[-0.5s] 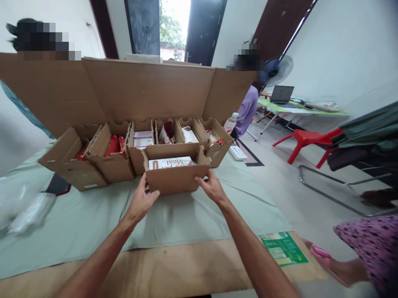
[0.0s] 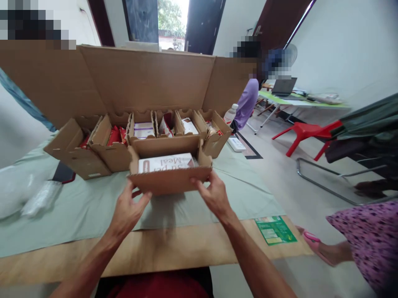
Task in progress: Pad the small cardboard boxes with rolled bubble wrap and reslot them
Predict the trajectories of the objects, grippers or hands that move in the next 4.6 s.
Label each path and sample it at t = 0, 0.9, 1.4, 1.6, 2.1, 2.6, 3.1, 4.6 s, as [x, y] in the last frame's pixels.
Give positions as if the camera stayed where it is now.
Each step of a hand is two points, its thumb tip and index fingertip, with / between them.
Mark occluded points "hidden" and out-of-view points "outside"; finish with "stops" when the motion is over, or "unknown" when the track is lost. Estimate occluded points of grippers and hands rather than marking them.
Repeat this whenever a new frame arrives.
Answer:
cardboard box with Super Meal carton: [169, 169] [200, 184] [206, 187] [238, 190] [279, 154] [255, 143] [237, 134] [241, 137]
cardboard box with rice cracker bag: [214, 132] [214, 132] [214, 132] [214, 132] [214, 132] [214, 132] [214, 132] [213, 210]
left hand: [154, 191]/[149, 180] [171, 195]/[170, 183] [176, 196]/[172, 185] [197, 193]/[193, 180] [197, 200]/[204, 190] [198, 200]/[206, 195] [199, 200]/[206, 196] [169, 217]/[161, 194]
right hand: [198, 180]/[200, 175] [222, 208]/[229, 192] [226, 214]/[241, 177] [250, 209]/[277, 187] [280, 164]/[326, 157] unknown

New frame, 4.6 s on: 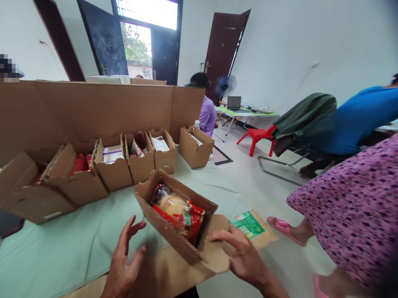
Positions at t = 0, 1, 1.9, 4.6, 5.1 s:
cardboard box with rice cracker bag: [180, 219] [169, 211] [167, 216] [134, 179] [130, 177]
left hand: [143, 240]/[133, 216] [132, 232]/[129, 213] [137, 232]/[134, 225] unknown
right hand: [220, 246]/[207, 240] [176, 140]/[168, 144] [199, 150]/[198, 149] [160, 177]/[158, 181] [163, 193]/[165, 190]

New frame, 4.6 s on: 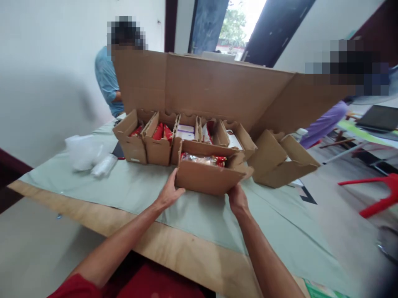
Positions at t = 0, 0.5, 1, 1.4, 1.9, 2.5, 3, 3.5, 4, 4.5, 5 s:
bubble wrap sheet: [82, 149] [82, 149] [82, 149] [82, 149] [84, 145] [87, 136] [153, 178] [196, 217] [195, 247] [191, 241] [195, 242]
folded bubble wrap piece: [104, 166] [104, 166] [116, 169] [110, 168] stops
right hand: [233, 180]/[225, 181] [226, 197]/[226, 194] [225, 197]/[224, 195] [224, 196]/[224, 195] [224, 196]/[225, 195] [224, 195]/[224, 194] [231, 206]/[231, 197] [216, 217]/[213, 222] [220, 229]/[226, 239] [221, 248]/[228, 269] [230, 275]/[236, 297]

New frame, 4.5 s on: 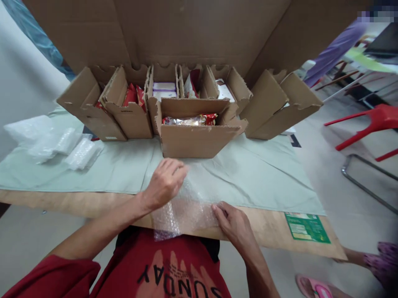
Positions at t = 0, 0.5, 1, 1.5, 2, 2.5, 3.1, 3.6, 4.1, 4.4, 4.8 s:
bubble wrap sheet: [183, 207] [189, 205] [186, 203] [187, 202] [190, 199] [195, 206] [192, 202] [188, 191] [184, 192] [184, 189] [179, 201]
left hand: [182, 174]/[188, 170] [179, 205]/[188, 200] [155, 213]/[161, 195] [155, 226]/[168, 212] [161, 191]/[161, 188] [168, 177]/[170, 180] [188, 253]/[191, 210] [176, 202]/[179, 188] [174, 205]/[179, 203] [174, 194]/[176, 187] [177, 201]/[179, 194]
right hand: [214, 205]/[222, 220] [223, 225]/[229, 239] [231, 231]/[225, 212] [225, 232]/[216, 230] [218, 197]/[219, 193] [214, 217]/[212, 201] [210, 216]/[201, 214] [197, 218]/[189, 206] [195, 203]/[190, 199] [190, 202]/[184, 196] [188, 204]/[183, 200]

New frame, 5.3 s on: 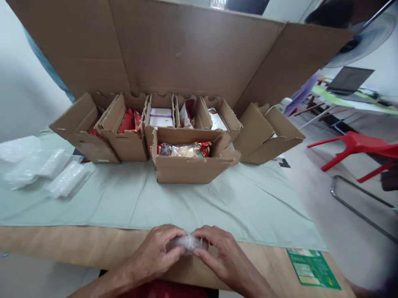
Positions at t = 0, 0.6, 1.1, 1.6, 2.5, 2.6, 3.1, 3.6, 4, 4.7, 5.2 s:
cardboard box with rice cracker bag: [192, 157] [195, 156] [190, 154] [191, 158] [183, 188] [185, 190] [186, 195] [275, 210] [273, 175] [267, 167] [254, 150]
bubble wrap sheet: [188, 243] [227, 153] [210, 169] [209, 180] [205, 206] [205, 206] [205, 206] hidden hidden hidden hidden
left hand: [181, 246]/[187, 245] [174, 172]/[184, 172] [174, 170]/[183, 164] [166, 172]/[157, 152] [155, 208]/[149, 185] [152, 208]/[149, 184] [159, 209]/[154, 192] [179, 210]/[178, 187] [179, 210]/[183, 195] [180, 213]/[186, 202] [180, 213]/[187, 203]
right hand: [192, 246]/[189, 242] [237, 140]/[234, 141] [208, 157]/[209, 161] [225, 175]/[226, 163] [213, 230]/[217, 213] [208, 233]/[221, 208] unknown

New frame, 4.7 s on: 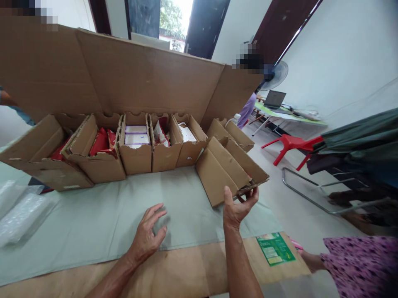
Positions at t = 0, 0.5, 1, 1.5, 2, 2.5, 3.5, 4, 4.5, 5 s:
cardboard box with rice cracker bag: [229, 170] [218, 156] [210, 141] stops
cardboard box with white carton: [188, 139] [188, 139] [188, 139] [187, 139] [201, 162] [235, 233] [159, 172] [153, 174] stops
folded bubble wrap piece: [25, 219] [25, 219] [25, 219] [25, 219] [25, 219] [25, 219] [25, 219] [24, 213] [141, 246] [151, 241]
left hand: [162, 226]/[167, 214] [162, 226]/[168, 215] [163, 226]/[169, 215] [162, 227]/[169, 216] [163, 227]/[169, 216] [182, 231]/[177, 201] [108, 209]/[106, 193] [8, 223]/[9, 217] [124, 259]/[130, 250] [145, 256]/[127, 207]
right hand: [224, 185]/[255, 183] [209, 166]/[237, 163] [200, 170]/[202, 161] [193, 153]/[192, 141] [210, 180]/[206, 176] [272, 273]/[287, 242] [177, 191]/[179, 185] [182, 201]/[184, 196] [143, 249]/[139, 225] [151, 247]/[153, 242]

